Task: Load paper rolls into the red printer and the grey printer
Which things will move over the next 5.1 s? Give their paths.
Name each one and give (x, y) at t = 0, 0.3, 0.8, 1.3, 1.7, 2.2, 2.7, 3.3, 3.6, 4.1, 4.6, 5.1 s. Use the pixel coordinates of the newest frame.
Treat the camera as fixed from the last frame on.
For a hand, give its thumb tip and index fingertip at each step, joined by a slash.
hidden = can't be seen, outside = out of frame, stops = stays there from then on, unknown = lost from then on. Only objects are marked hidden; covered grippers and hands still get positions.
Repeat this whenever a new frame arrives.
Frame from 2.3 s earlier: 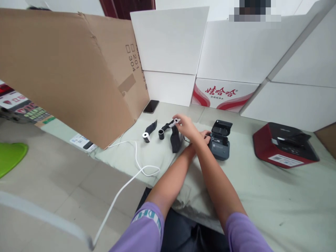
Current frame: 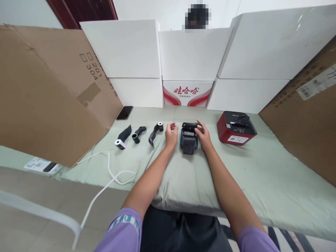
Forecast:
grey portable printer: (189, 140) (189, 141) (189, 141) (189, 138) (188, 136) (206, 125) stops
red printer with dark lid: (236, 129) (236, 129) (236, 129) (236, 129) (236, 129) (236, 129) (236, 129) (245, 134) (213, 131) (185, 140) stops
left hand: (176, 127)/(175, 124) (184, 131)/(185, 125) (186, 133)/(187, 125) (181, 131)/(186, 126) (181, 130)/(185, 125) (182, 130)/(186, 125) (189, 127)/(192, 125) (233, 131)/(233, 130) (199, 132)/(199, 126) (174, 139)/(174, 134) (174, 140)/(176, 126) (173, 141)/(173, 126)
right hand: (195, 128)/(195, 121) (194, 131)/(192, 127) (194, 133)/(193, 124) unknown

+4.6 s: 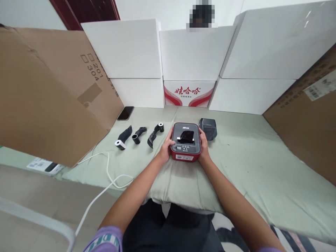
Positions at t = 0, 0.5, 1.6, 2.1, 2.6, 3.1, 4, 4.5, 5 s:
dark paper roll with black core: (137, 137) (137, 137) (137, 137) (137, 137) (137, 137) (137, 137) (181, 135) (185, 139) (185, 143)
white paper roll with long dark tail: hidden hidden (187, 138) (144, 128) (138, 143) (143, 152) stops
left hand: (174, 143)/(177, 129) (173, 144)/(173, 128) (182, 136)/(188, 137) (155, 130)/(147, 124) (144, 143)/(138, 140) (140, 142)/(134, 138) (176, 129)/(179, 125) (185, 134)/(190, 136) (181, 139)/(184, 141)

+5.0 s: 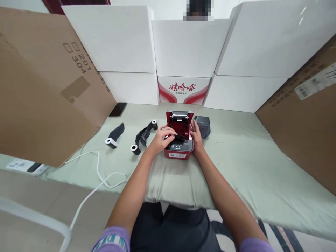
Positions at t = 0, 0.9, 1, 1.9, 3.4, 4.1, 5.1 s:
left hand: (174, 136)/(177, 138) (174, 135)/(175, 136) (174, 135)/(175, 136) (168, 136)/(171, 119) (169, 137)/(170, 120) (169, 138)/(172, 127) (169, 135)/(169, 121)

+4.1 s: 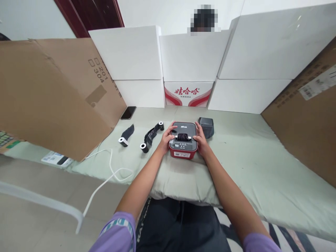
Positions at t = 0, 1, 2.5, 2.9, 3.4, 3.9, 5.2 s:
grey portable printer: (207, 127) (207, 127) (207, 127) (207, 127) (207, 127) (207, 127) (183, 146)
red printer with dark lid: (183, 141) (183, 140) (183, 140) (225, 137) (239, 124) (240, 125) (237, 127)
left hand: (174, 137)/(177, 128) (174, 135)/(174, 122) (173, 148)/(172, 138) (213, 157)/(204, 132) (235, 135)/(228, 118) (236, 136)/(229, 121) (178, 137)/(182, 133)
right hand: (193, 137)/(195, 122) (194, 136)/(192, 123) (182, 155)/(194, 133) (221, 154)/(238, 134) (240, 129)/(250, 118) (243, 130)/(253, 121) (177, 142)/(187, 135)

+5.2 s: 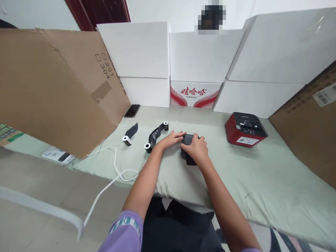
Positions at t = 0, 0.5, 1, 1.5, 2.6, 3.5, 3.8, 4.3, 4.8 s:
thin paper roll with wide dark tail: hidden hidden hidden hidden (192, 144) (192, 142) (193, 142) (184, 128) (141, 122)
left hand: (183, 138)/(188, 134) (182, 143)/(187, 134) (181, 142)/(188, 136) (180, 142)/(188, 135) (186, 136)/(189, 133) (189, 142)/(191, 139) (191, 143)/(191, 138) (183, 131)/(182, 126) (140, 124)/(139, 117)
right hand: (182, 143)/(193, 137) (198, 131)/(195, 129) (199, 130)/(194, 129) (198, 128)/(193, 128) (201, 130)/(195, 130) (200, 130)/(198, 127) stops

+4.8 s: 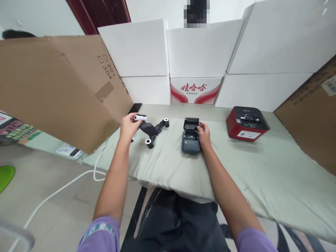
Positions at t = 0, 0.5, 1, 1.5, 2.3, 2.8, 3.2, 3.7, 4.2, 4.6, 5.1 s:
thin paper roll with wide dark tail: (141, 119) (139, 123) (145, 128) (141, 130) (150, 123) (154, 123) stops
thick white paper roll with dark tail: hidden hidden hidden hidden hidden hidden (130, 134) (156, 119) (167, 133) (182, 125) (185, 129)
left hand: (141, 121)/(140, 114) (139, 123)/(138, 118) (146, 125)/(143, 122) (138, 127)/(140, 123) (151, 123)/(153, 118) (148, 117)/(144, 111) (132, 133)/(130, 129) (155, 118)/(152, 114) (176, 117)/(183, 117) (181, 124)/(178, 118) (188, 131)/(186, 124)

